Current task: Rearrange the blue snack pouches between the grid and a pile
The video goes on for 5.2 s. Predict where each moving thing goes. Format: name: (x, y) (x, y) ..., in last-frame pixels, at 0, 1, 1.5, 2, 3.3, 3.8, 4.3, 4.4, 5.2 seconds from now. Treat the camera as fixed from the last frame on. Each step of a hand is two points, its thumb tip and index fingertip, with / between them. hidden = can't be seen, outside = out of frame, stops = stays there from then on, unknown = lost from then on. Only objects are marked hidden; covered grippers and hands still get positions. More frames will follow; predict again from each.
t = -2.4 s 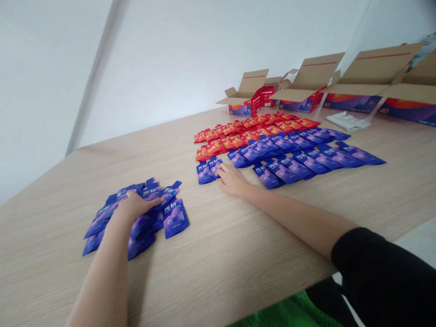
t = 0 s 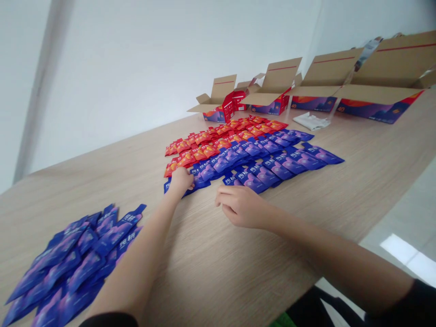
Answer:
blue snack pouch: (198, 174) (207, 173) (201, 175) stops
blue snack pouch: (123, 228) (123, 228) (123, 228) (127, 218) (190, 176) (194, 177) (184, 186) stops
left hand: (197, 173)/(194, 175) (205, 187)/(203, 185) (140, 213)/(126, 216) (137, 217)/(124, 220) (191, 173)/(187, 179) (198, 178)/(194, 176) (137, 239)/(133, 236) (127, 243)/(129, 238) (113, 261)/(123, 246)
right hand: (225, 202)/(220, 210) (225, 208)/(219, 215) (224, 213)/(217, 219) (227, 208)/(220, 214) (223, 220)/(220, 224) (226, 217)/(222, 223) (223, 221)/(217, 229) (217, 227)/(209, 237) (137, 256)/(132, 248)

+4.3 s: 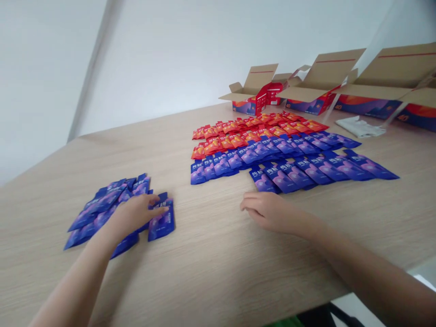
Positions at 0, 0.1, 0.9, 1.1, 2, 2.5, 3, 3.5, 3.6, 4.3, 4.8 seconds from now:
blue snack pouch: (146, 207) (147, 210) (152, 212) (174, 187) (206, 171) (201, 171) (201, 171) (201, 171) (201, 171) hidden hidden
blue snack pouch: (161, 220) (161, 220) (161, 220) (161, 220) (161, 220) (161, 220) (151, 216) (173, 210) (177, 211) (199, 172) (202, 173)
left hand: (166, 207)/(161, 204) (158, 208)/(158, 205) (145, 220)/(151, 210) (152, 226)/(153, 210) (148, 227)/(151, 211) (148, 227)/(149, 208) (139, 233)/(145, 225) (136, 235)/(147, 212) (138, 234)/(149, 212) (133, 223)/(142, 205) (136, 226)/(145, 208)
right hand: (249, 209)/(241, 215) (242, 213)/(234, 220) (166, 221)/(161, 213) (189, 192)/(178, 186) (199, 179)/(202, 174) (193, 185)/(192, 181) (137, 240)/(143, 213) (164, 227)/(159, 218) (176, 224)/(170, 220) (201, 173)/(188, 172) (203, 177)/(192, 178)

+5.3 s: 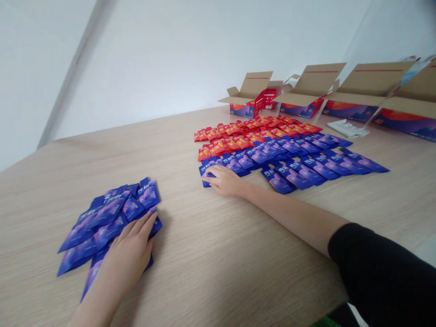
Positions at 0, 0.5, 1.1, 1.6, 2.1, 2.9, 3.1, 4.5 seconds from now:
blue snack pouch: (148, 225) (139, 217) (212, 209) (266, 180) (270, 179) (275, 181) (277, 182) (271, 179)
left hand: (151, 235)/(155, 215) (140, 223)/(145, 205) (200, 225)/(221, 203) (264, 190)/(276, 178) (275, 190)/(280, 178) (287, 194)/(280, 177) (288, 195)/(280, 177) (282, 193)/(273, 180)
right hand: (211, 183)/(204, 181) (214, 183)/(205, 180) (267, 192)/(264, 198) (295, 171)/(286, 170) (285, 181)/(281, 167) (289, 175)/(284, 166) (287, 177)/(284, 167) (289, 182)/(280, 179)

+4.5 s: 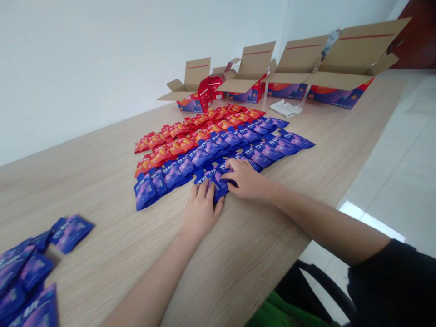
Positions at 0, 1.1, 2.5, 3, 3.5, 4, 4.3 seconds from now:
blue snack pouch: (40, 312) (73, 307) (199, 201) (197, 200) stops
blue snack pouch: outside outside outside outside outside outside (96, 277)
left hand: (222, 197)/(215, 183) outside/(68, 306) (212, 214)/(201, 196) (212, 212)/(203, 195) (97, 263)/(96, 241) outside (92, 323)/(105, 310)
right hand: (228, 183)/(221, 181) (216, 194)/(208, 197) (222, 204)/(206, 199) (223, 203)/(208, 199) (224, 199)/(212, 200) (217, 203)/(211, 209) (221, 200)/(210, 205)

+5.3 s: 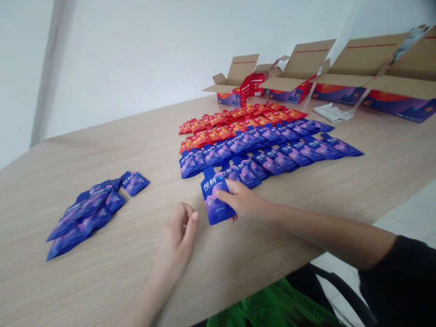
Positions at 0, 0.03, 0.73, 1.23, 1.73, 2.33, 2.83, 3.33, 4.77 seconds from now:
blue snack pouch: (217, 197) (217, 194) (221, 182) stops
blue snack pouch: (135, 183) (135, 183) (135, 183) (135, 183) (135, 183) (139, 183) (206, 191) (212, 188) (212, 191)
left hand: (200, 212)/(201, 223) (198, 206)/(199, 216) (224, 188)/(216, 195) (221, 199)/(210, 183) (156, 173)/(149, 169) (136, 195)/(140, 183) (203, 203)/(210, 179) (226, 201)/(213, 183) unknown
right hand: (212, 194)/(216, 199) (212, 191)/(215, 195) (236, 182)/(227, 178) (237, 183)/(226, 181) (239, 184)/(227, 182) (217, 207)/(207, 193) (226, 199)/(215, 194) (231, 196)/(218, 184) (238, 185)/(227, 187)

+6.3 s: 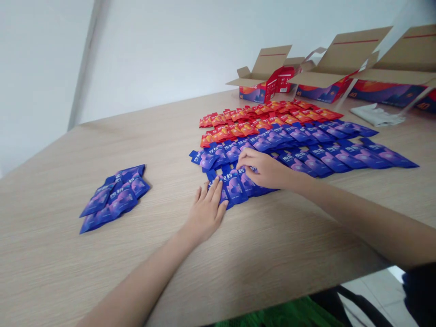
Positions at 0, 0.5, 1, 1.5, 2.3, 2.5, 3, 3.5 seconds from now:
blue snack pouch: (204, 159) (202, 156) (209, 149) (207, 155) (206, 158) stops
blue snack pouch: (139, 187) (139, 187) (139, 187) (139, 187) (144, 189) (164, 179) (264, 145) (275, 161)
blue snack pouch: (123, 201) (123, 201) (123, 201) (123, 201) (125, 191) (139, 191) (233, 182) (267, 169)
left hand: (226, 201)/(222, 183) (227, 202)/(224, 183) (227, 199)/(221, 180) (123, 184)/(124, 179) (87, 208)/(92, 201) (111, 201)/(125, 197) (238, 177)/(225, 191) (263, 169)/(256, 173)
right hand: (245, 167)/(235, 170) (195, 160)/(199, 154) (208, 145)/(207, 133) (206, 156)/(200, 147) (131, 190)/(134, 176) (150, 182)/(151, 163) (258, 143)/(259, 133) (271, 146)/(271, 140)

